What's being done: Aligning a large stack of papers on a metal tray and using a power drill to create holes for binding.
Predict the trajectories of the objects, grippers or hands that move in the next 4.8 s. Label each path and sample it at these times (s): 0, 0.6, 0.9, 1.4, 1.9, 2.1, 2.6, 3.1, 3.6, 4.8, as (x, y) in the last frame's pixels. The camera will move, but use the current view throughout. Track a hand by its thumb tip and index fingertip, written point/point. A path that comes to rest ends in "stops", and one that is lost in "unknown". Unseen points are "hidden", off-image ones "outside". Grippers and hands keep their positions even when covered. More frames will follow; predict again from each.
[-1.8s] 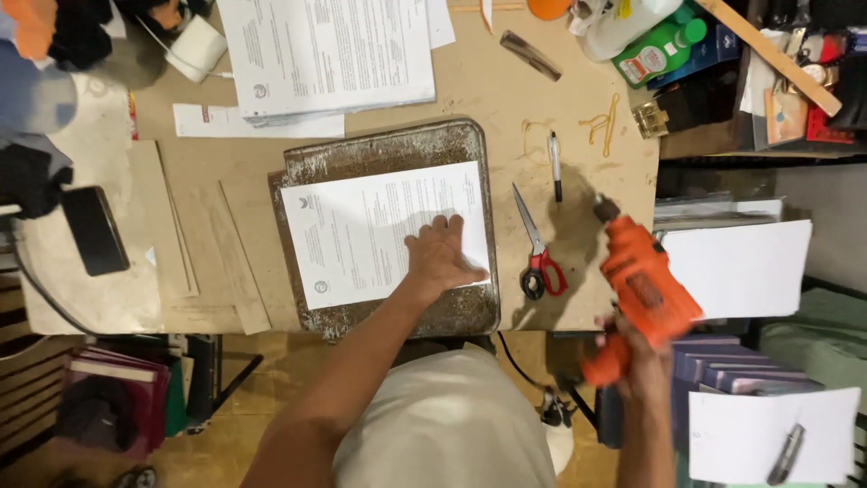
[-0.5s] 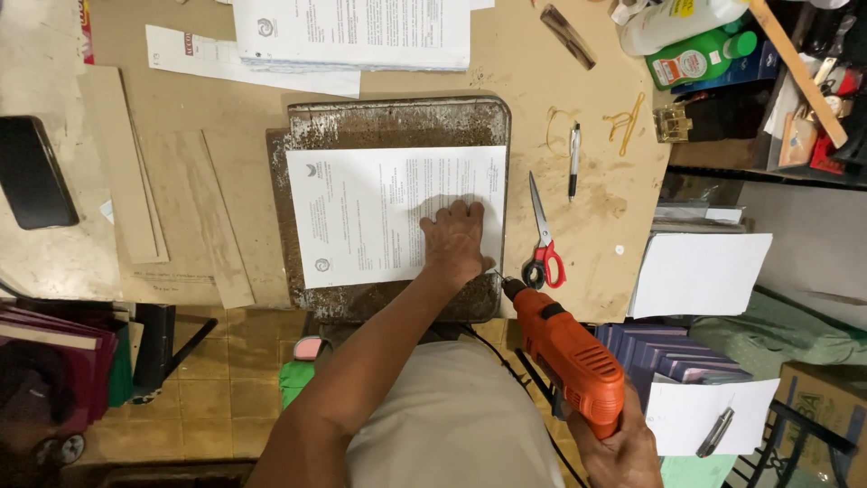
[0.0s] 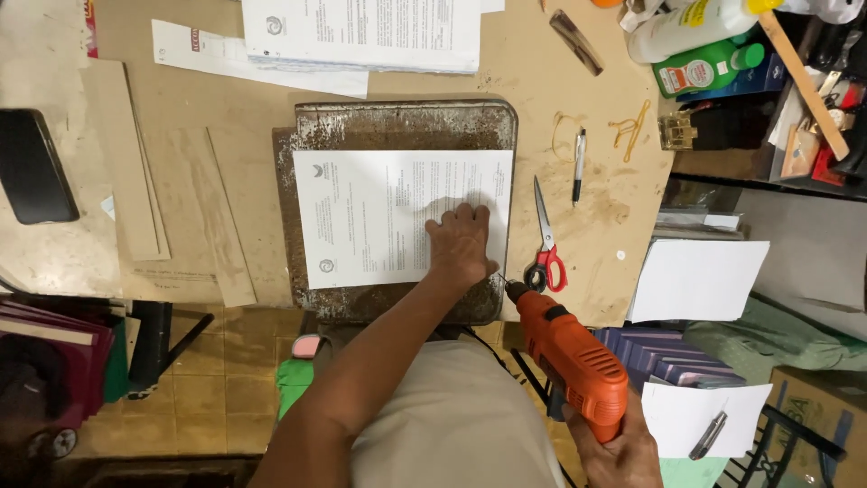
orange power drill: (576, 361) (576, 364) (575, 362) (571, 349) (564, 345) (563, 341) (556, 335) stops
right hand: (572, 410)/(607, 371) (571, 409)/(606, 372) (570, 409)/(604, 373) (564, 398)/(598, 362) (561, 392)/(596, 348) (562, 393)/(596, 343) (560, 392)/(587, 335) (555, 384)/(577, 323) (553, 386)/(575, 322) (562, 391)/(576, 327)

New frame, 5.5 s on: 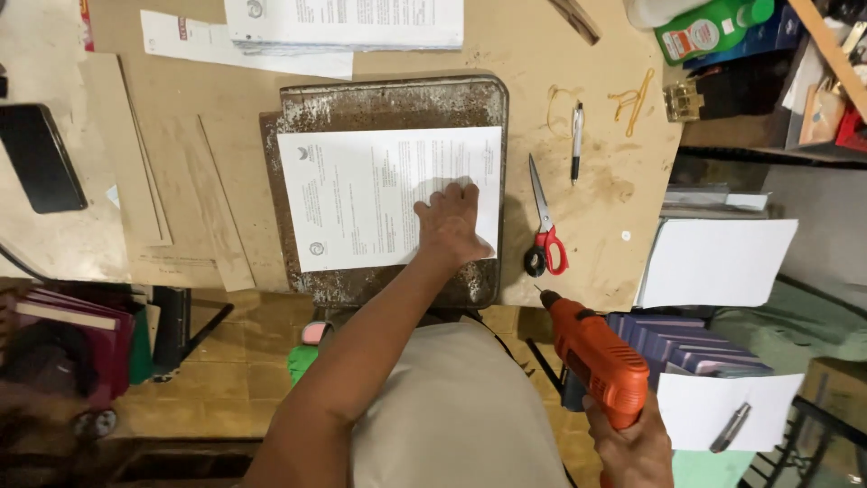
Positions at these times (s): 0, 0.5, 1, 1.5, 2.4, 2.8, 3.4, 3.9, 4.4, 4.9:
orange power drill: (600, 359) (642, 291) (625, 243) (633, 241) (454, 378) (312, 365) (301, 359) (296, 357) (299, 348) (289, 342)
left hand: (488, 254)/(471, 198) (477, 279)/(476, 213) (471, 267)/(480, 216) (416, 227)/(410, 221) (305, 259)/(300, 234) (312, 259)/(306, 230) (313, 255)/(313, 231) (309, 256)/(312, 232) (297, 247)/(309, 227) (297, 244)/(311, 225)
right hand: (593, 399)/(624, 381) (639, 312)/(622, 308) (619, 265)/(602, 265) (621, 266)/(612, 261) (464, 336)/(490, 316) (298, 433)/(352, 358) (280, 413)/(341, 352) (278, 415)/(333, 347) (290, 413)/(337, 340) (275, 403)/(329, 331)

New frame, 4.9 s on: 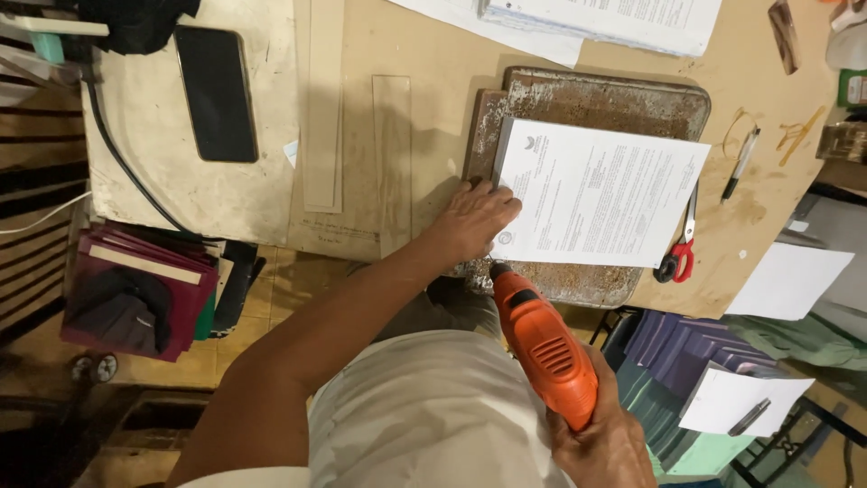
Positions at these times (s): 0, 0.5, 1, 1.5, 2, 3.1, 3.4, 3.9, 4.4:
orange power drill: (546, 346) (544, 343) (539, 340) (537, 335) (534, 329) (534, 335) (565, 366) (737, 374) (742, 268)
left hand: (483, 235)/(506, 218) (482, 236)/(507, 217) (482, 237)/(507, 217) (482, 238)/(508, 218) (481, 239)/(508, 217) (488, 236)/(508, 219) (485, 234)/(509, 216) (493, 254)/(513, 212) (490, 261)/(507, 212)
right hand: (554, 407)/(588, 340) (553, 407)/(589, 339) (543, 400)/(580, 339) (544, 398)/(574, 330) (547, 396)/(570, 325) (548, 402)/(564, 334) (576, 414)/(602, 364) (728, 403)/(718, 394) (753, 298)/(726, 281)

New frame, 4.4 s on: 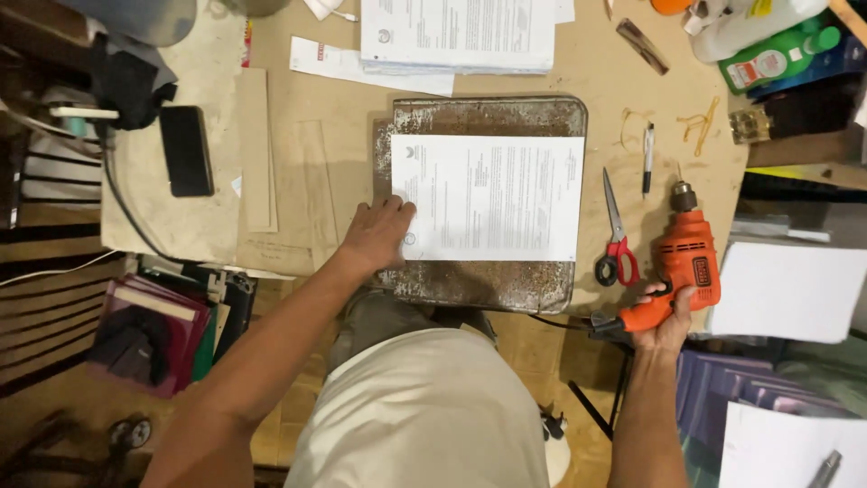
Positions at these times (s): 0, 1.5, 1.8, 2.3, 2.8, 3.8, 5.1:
orange power drill: (687, 260) (686, 259) (686, 259) (686, 259) (686, 259) (686, 259) (664, 360)
left hand: (399, 260)/(409, 215) (395, 247)/(394, 236) (387, 159)/(374, 137) (400, 137)/(401, 128) (405, 131)/(407, 120) (413, 136)/(417, 114) (516, 252)/(493, 228)
right hand: (692, 284)/(667, 273) (570, 246)/(578, 243) (570, 253)/(578, 254) (583, 184)/(597, 171) (577, 140)/(575, 131) (575, 264)/(587, 251) (682, 363)/(684, 360)

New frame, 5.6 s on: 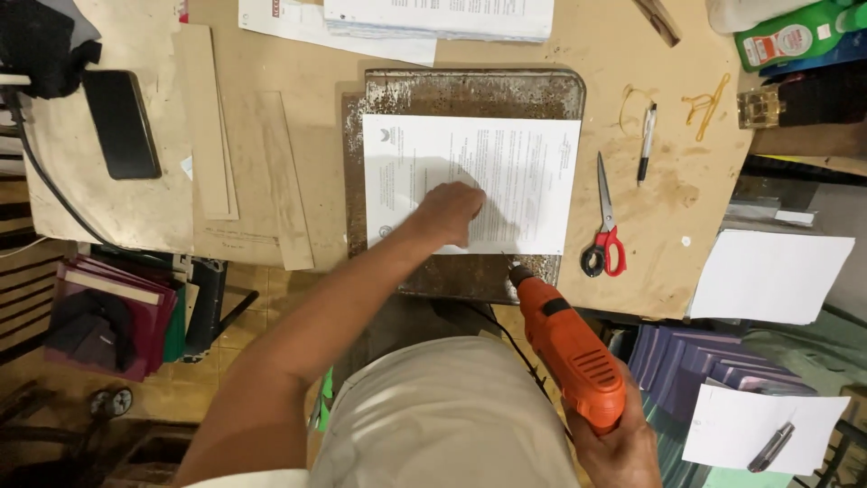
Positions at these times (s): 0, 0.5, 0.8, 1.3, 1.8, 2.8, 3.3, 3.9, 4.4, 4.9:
left hand: (462, 247)/(470, 221) (469, 254)/(470, 218) (468, 253)/(469, 219) (469, 254)/(472, 218) (468, 254)/(473, 218) (464, 253)/(471, 217) (463, 253)/(472, 219) (465, 254)/(474, 219) (464, 254)/(472, 216) (424, 249)/(442, 220)

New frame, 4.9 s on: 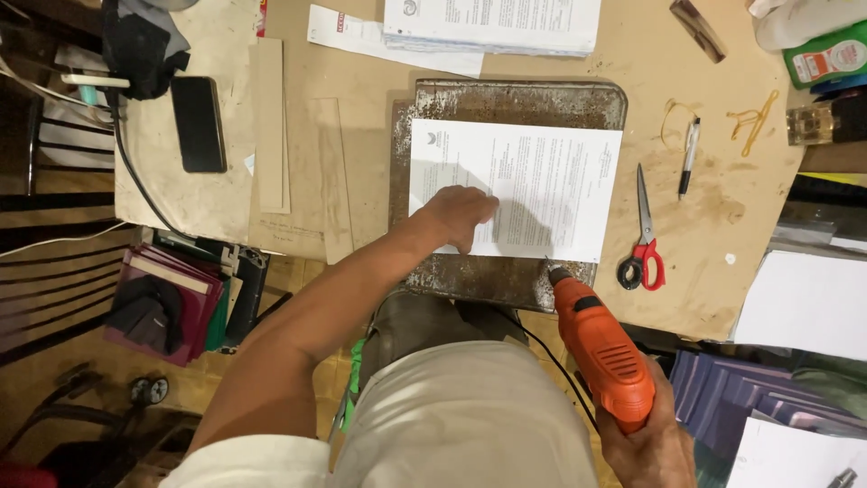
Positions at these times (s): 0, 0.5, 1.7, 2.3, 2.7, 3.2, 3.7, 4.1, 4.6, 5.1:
orange power drill: (606, 350) (606, 350) (612, 338) (617, 346) (610, 344) (609, 338) (603, 322) (599, 318) (594, 309) (588, 301)
left hand: (459, 251)/(478, 223) (455, 244)/(479, 225) (540, 249)/(528, 229) (535, 246)/(524, 234) (538, 247)/(527, 230) (539, 245)/(527, 229) (530, 242)/(526, 234) (522, 240)/(526, 233) (527, 241)/(526, 233) (533, 242)/(526, 233)
right hand: (600, 405)/(646, 352) (603, 408)/(650, 354) (607, 390)/(652, 354) (607, 398)/(658, 362) (604, 397)/(648, 360) (601, 388)/(650, 351) (608, 381)/(639, 327) (602, 374)/(633, 322) (598, 364)/(628, 312) (597, 354)/(619, 299)

